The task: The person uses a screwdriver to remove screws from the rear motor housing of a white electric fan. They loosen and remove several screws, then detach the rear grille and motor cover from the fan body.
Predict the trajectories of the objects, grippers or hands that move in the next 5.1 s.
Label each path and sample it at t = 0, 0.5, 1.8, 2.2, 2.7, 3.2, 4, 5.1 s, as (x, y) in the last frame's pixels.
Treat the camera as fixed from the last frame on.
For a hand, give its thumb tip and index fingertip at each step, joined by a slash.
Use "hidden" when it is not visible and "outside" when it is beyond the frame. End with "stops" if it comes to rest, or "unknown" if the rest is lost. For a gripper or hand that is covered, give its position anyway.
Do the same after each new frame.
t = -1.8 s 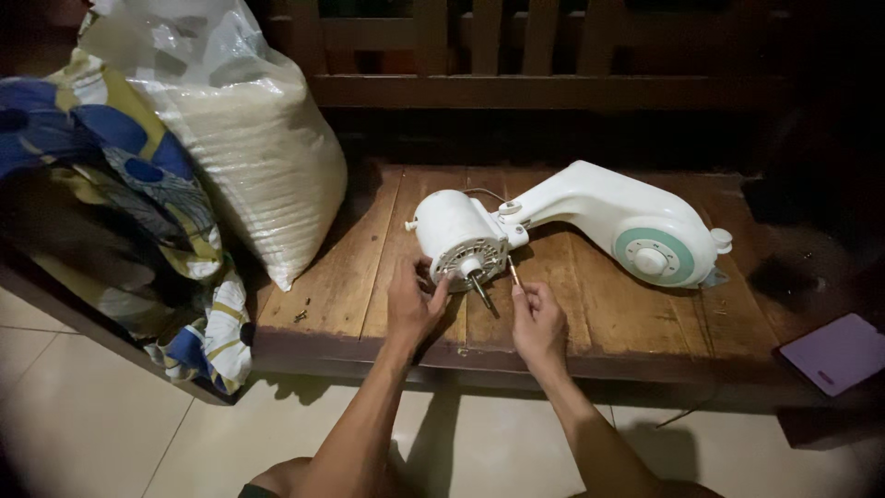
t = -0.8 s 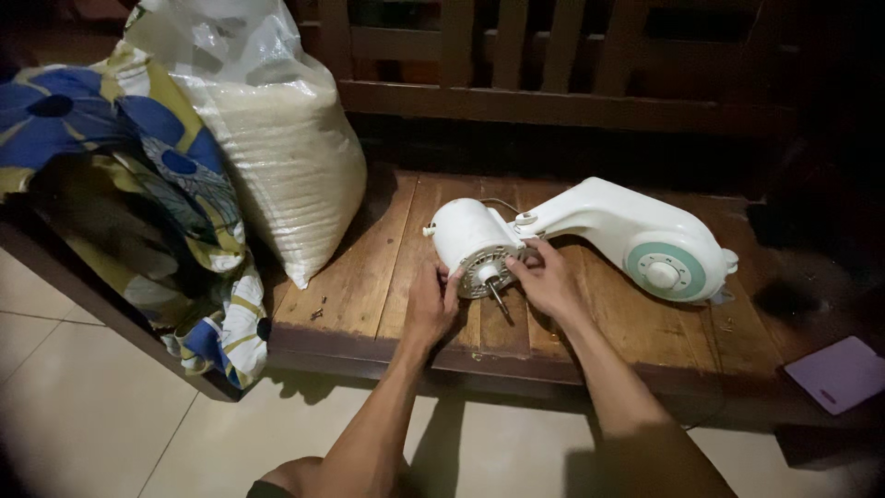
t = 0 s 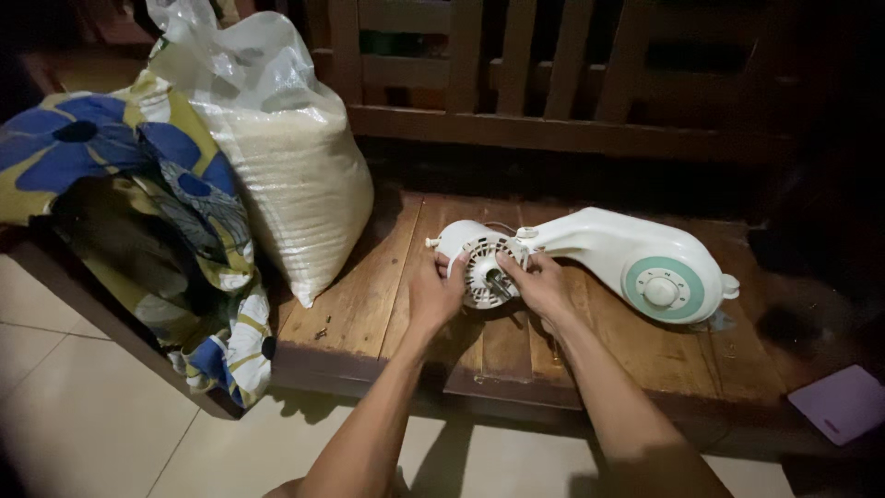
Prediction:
white electric fan body with green dial: (581, 237) (588, 223) (578, 217) (575, 213) (574, 206) (585, 207) (579, 200) (573, 208)
round white motor grille cover: (488, 274) (496, 249) (481, 225) (479, 223) (478, 221) (482, 228) (479, 225) (476, 223)
left hand: (464, 259)/(449, 268) (470, 230)/(457, 254) (485, 277)/(458, 209) (479, 274)/(454, 219) (481, 270)/(451, 205) (492, 272)/(459, 208) stops
right hand: (500, 257)/(508, 264) (507, 231)/(519, 252) (470, 257)/(483, 242) (470, 254)/(490, 247) (474, 253)/(532, 205) (499, 214)/(512, 222) (514, 227)/(513, 233) (519, 238)/(511, 229)

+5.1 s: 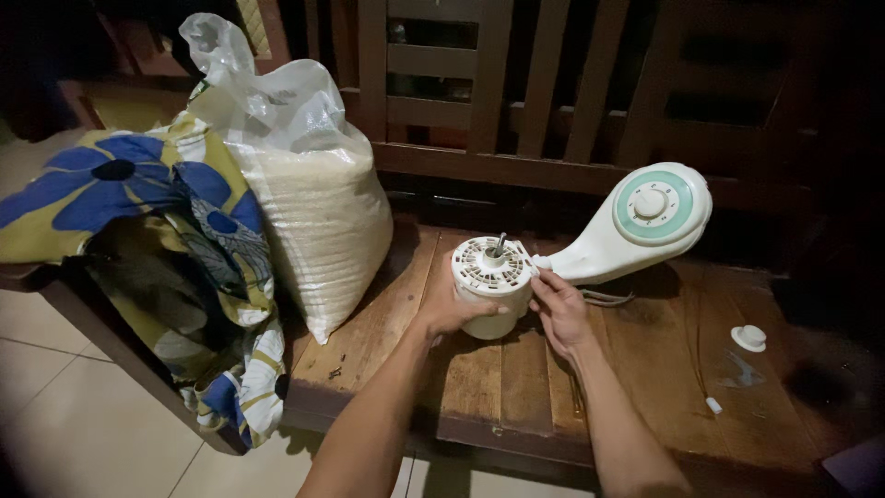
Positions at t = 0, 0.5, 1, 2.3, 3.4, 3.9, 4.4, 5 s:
white electric fan body with green dial: (592, 253) (594, 253) (591, 253) (607, 249) (611, 257) (609, 252) (608, 249) (598, 263)
left hand: (503, 313)/(472, 251) (504, 314)/(473, 252) (511, 299)/(495, 241) (503, 312)/(483, 240) (499, 315)/(479, 226) (499, 309)/(479, 232) (498, 305)/(477, 238) (497, 304)/(477, 239)
right hand: (536, 281)/(527, 270) (534, 289)/(530, 274) (526, 285)/(526, 272) (492, 252)/(512, 260) (483, 232)/(505, 261) (483, 220)/(505, 250) (513, 259)/(540, 284) (515, 299)/(525, 277)

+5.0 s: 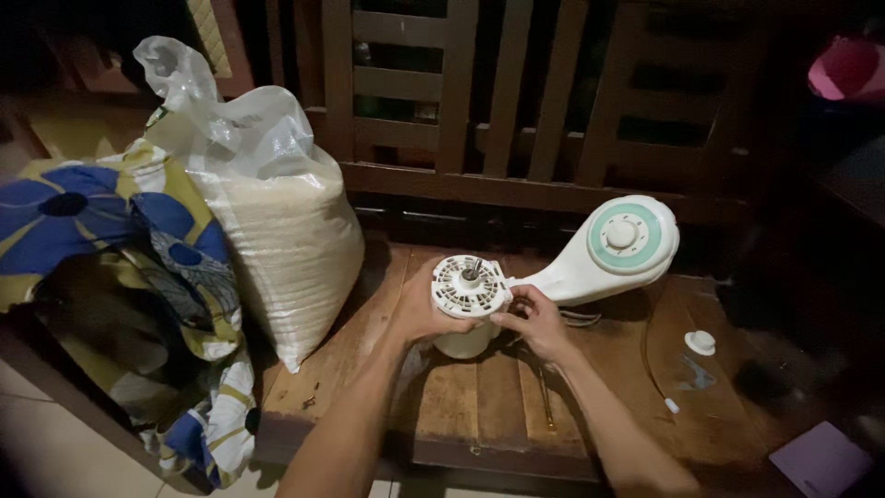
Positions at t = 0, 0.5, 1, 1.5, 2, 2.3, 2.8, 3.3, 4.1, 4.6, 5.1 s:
white electric fan body with green dial: (570, 278) (565, 271) (574, 274) (554, 262) (515, 251) (468, 264) (433, 280) stops
round white motor grille cover: (467, 285) (462, 280) (465, 281) (463, 283) (478, 299) (501, 326) (521, 332) stops
left hand: (474, 323)/(452, 258) (473, 317)/(447, 255) (470, 321)/(442, 251) (487, 324)/(430, 267) (497, 352)/(451, 278) (535, 379)/(461, 323) (529, 388)/(483, 298) (528, 386)/(492, 294) (527, 379)/(494, 295) (525, 386)/(498, 301) (523, 382)/(488, 296)
right hand: (492, 316)/(500, 292) (501, 303)/(502, 290) (504, 307)/(511, 295) (499, 286)/(504, 286) (505, 290)/(498, 284) (518, 301)/(506, 295) (505, 278)/(524, 300) (502, 289)/(523, 305) (507, 283)/(530, 297) (507, 290)/(513, 308) (511, 286)/(536, 295)

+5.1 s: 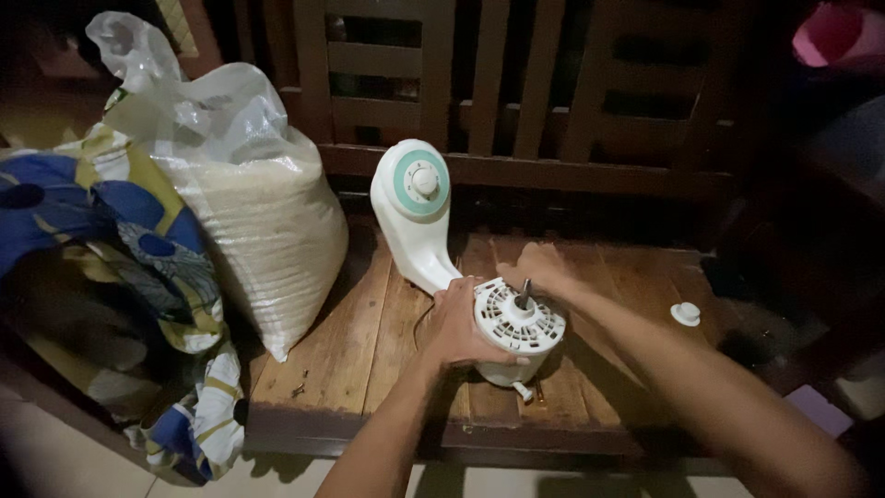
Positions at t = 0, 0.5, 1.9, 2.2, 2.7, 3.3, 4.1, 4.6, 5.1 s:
round white motor grille cover: (519, 315) (521, 317) (520, 314) (520, 312) (518, 310) (520, 305) (515, 276) (515, 280) (529, 287)
left hand: (517, 366)/(480, 281) (520, 369)/(489, 282) (520, 364)/(489, 287) (523, 363)/(489, 286) (521, 361)/(493, 275) (516, 357)/(486, 286) (521, 368)/(501, 279) (523, 375)/(506, 281) (522, 365)/(496, 276)
right hand: (502, 270)/(528, 279) (499, 274)/(512, 292) (483, 268)/(507, 274) (484, 255)/(511, 276) (543, 290)/(543, 299) (533, 290)/(536, 301) (558, 259)/(547, 253) (558, 259)/(548, 250) (572, 269)/(560, 265)

